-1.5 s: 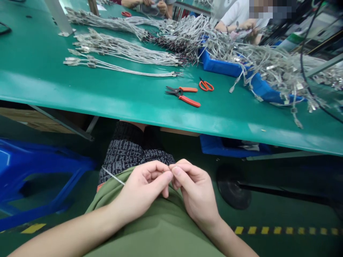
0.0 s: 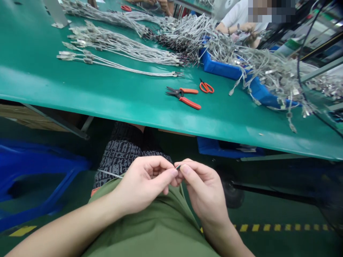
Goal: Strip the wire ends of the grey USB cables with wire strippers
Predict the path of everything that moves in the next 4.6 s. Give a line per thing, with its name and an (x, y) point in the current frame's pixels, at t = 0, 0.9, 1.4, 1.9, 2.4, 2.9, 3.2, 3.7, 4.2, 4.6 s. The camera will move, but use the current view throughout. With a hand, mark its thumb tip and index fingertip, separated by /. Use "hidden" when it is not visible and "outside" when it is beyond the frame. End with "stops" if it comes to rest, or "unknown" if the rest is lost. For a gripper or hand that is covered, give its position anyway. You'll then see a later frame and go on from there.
grey USB cable with exposed wire ends: (176, 168) (165, 151) (146, 130) (132, 118) (154, 146) (156, 148) (157, 148) (156, 147) (155, 147) (155, 143)
orange-handled wire strippers: (182, 96) (182, 96) (182, 96) (183, 93) (175, 174) (176, 175) (177, 174) (175, 174) stops
left hand: (179, 169)/(179, 180) (167, 153)/(167, 162) (147, 132)/(146, 140) (133, 117)/(139, 125) (156, 146)/(154, 158) (160, 150)/(157, 158) (161, 149)/(156, 158) (160, 149)/(155, 157) (159, 148)/(155, 157) (159, 143)/(158, 152)
right hand: (181, 167)/(176, 166) (170, 150)/(169, 155) (183, 101)/(186, 89) (186, 101)/(183, 90) (181, 180)/(165, 172) (182, 178)/(169, 169) (182, 176)/(170, 168) (178, 177)/(170, 169) stops

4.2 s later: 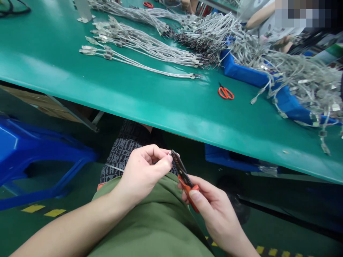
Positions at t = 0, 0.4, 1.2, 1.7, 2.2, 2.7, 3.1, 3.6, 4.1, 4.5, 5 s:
grey USB cable with exposed wire ends: (169, 153) (169, 150) (164, 156) (164, 154) (176, 115) (165, 89) (160, 89) (162, 89) (165, 89) (168, 98) (170, 96)
orange-handled wire strippers: (186, 183) (186, 182) (185, 183) (186, 180) (196, 142) (189, 105) (185, 103) (187, 105) (188, 102) (190, 107) (191, 108)
left hand: (173, 156)/(168, 165) (173, 151)/(172, 160) (175, 156)/(174, 163) (176, 154)/(175, 161) (188, 116)/(187, 121) (174, 89)/(173, 93) (169, 88)/(169, 93) (171, 88)/(170, 94) (173, 87)/(172, 95) (176, 98)/(173, 108) (178, 99)/(172, 107)
right hand: (189, 189)/(179, 179) (189, 189)/(179, 178) (189, 190)/(178, 180) (186, 186)/(178, 178) (197, 148)/(190, 144) (191, 101)/(185, 114) (186, 99)/(182, 111) (187, 106)/(182, 107) (187, 109)/(186, 90) (190, 115)/(190, 90) (192, 116)/(193, 91)

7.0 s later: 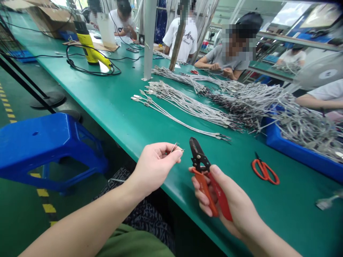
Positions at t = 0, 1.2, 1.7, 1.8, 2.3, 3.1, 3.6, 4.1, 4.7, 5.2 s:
grey USB cable with exposed wire ends: (175, 148) (216, 116) (212, 128) (213, 130) (213, 132) (212, 132) stops
orange-handled wire strippers: (204, 171) (232, 146) (226, 154) (226, 155) (224, 157) stops
left hand: (183, 149)/(182, 156) (228, 119)/(218, 126) (221, 130)/(213, 139) (222, 131)/(214, 140) (221, 134)/(207, 141) (219, 135)/(206, 142) stops
right hand: (208, 166)/(193, 174) (237, 144)/(221, 155) (226, 158)/(217, 155) (227, 159)/(217, 156) (224, 161)/(215, 159) (222, 159)/(214, 160) (220, 161)/(216, 157) (220, 161)/(216, 156) (221, 158)/(214, 159) (222, 158)/(216, 164)

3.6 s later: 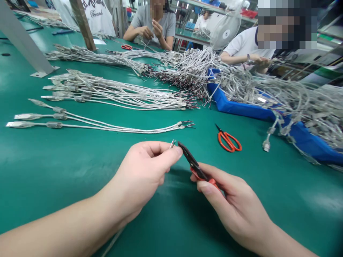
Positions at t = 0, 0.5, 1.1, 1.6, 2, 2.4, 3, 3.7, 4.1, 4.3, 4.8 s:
grey USB cable with exposed wire ends: (173, 144) (172, 145) (171, 144) (172, 145) (173, 145) (167, 141) (175, 147) (187, 156) (186, 154) (186, 155) (189, 159)
orange-handled wire strippers: (198, 171) (198, 171) (198, 170) (198, 172) (201, 173) (242, 141) (198, 161) (204, 182) stops
left hand: (183, 145)/(169, 166) (182, 144)/(168, 164) (183, 145)/(169, 165) (184, 147)/(171, 166) (185, 147)/(171, 166) (183, 142)/(175, 158) (191, 149)/(186, 158) (187, 156)/(188, 167) (186, 156)/(189, 168) (187, 156)/(190, 168) (191, 160)/(195, 173)
right hand: (199, 181)/(190, 172) (198, 180)/(189, 169) (198, 179)/(190, 178) (200, 179)/(195, 184) (199, 182)/(193, 182) (240, 144)/(226, 145) (199, 169)/(195, 151) (192, 158)/(191, 159) (189, 154)/(189, 158) (192, 156)/(190, 159) (196, 158)/(194, 162)

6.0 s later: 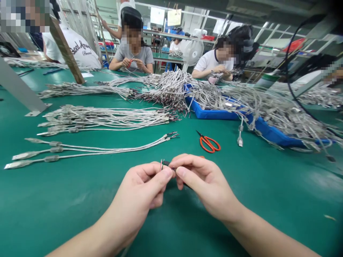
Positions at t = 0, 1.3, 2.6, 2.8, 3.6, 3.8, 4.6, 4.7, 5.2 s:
grey USB cable with exposed wire ends: (165, 166) (171, 161) (176, 175) (178, 178) (176, 175) (176, 176) (169, 168) (172, 170) (169, 168)
left hand: (174, 166)/(172, 183) (174, 167)/(176, 176) (182, 179)/(178, 195) (186, 183)/(181, 202) (180, 174)/(180, 189) (180, 175)/(180, 189) (175, 171)/(172, 179) (173, 168)/(170, 179) (171, 164)/(164, 176)
right hand: (176, 167)/(171, 168) (179, 159)/(173, 165) (183, 158)/(179, 161) (187, 155)/(183, 158) (178, 162)/(174, 168) (182, 158)/(178, 165) (173, 165)/(171, 173) (179, 160)/(172, 171) (187, 157)/(171, 167)

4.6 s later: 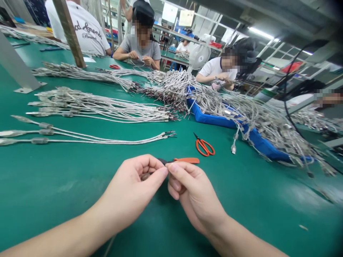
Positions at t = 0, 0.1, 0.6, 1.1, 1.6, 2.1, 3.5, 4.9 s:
left hand: (172, 169)/(168, 176) (171, 166)/(166, 176) (169, 162)/(160, 173) (167, 166)/(166, 174) (170, 169)/(167, 176) (167, 174)/(161, 178) (169, 175)/(166, 181) (176, 159)/(175, 169)
right hand: (171, 163)/(168, 171) (177, 159)/(169, 169) (185, 157)/(169, 164) (175, 159)/(171, 164) (177, 156)/(172, 161) (175, 161)/(170, 164) (170, 165)/(171, 172) (175, 159)/(177, 166)

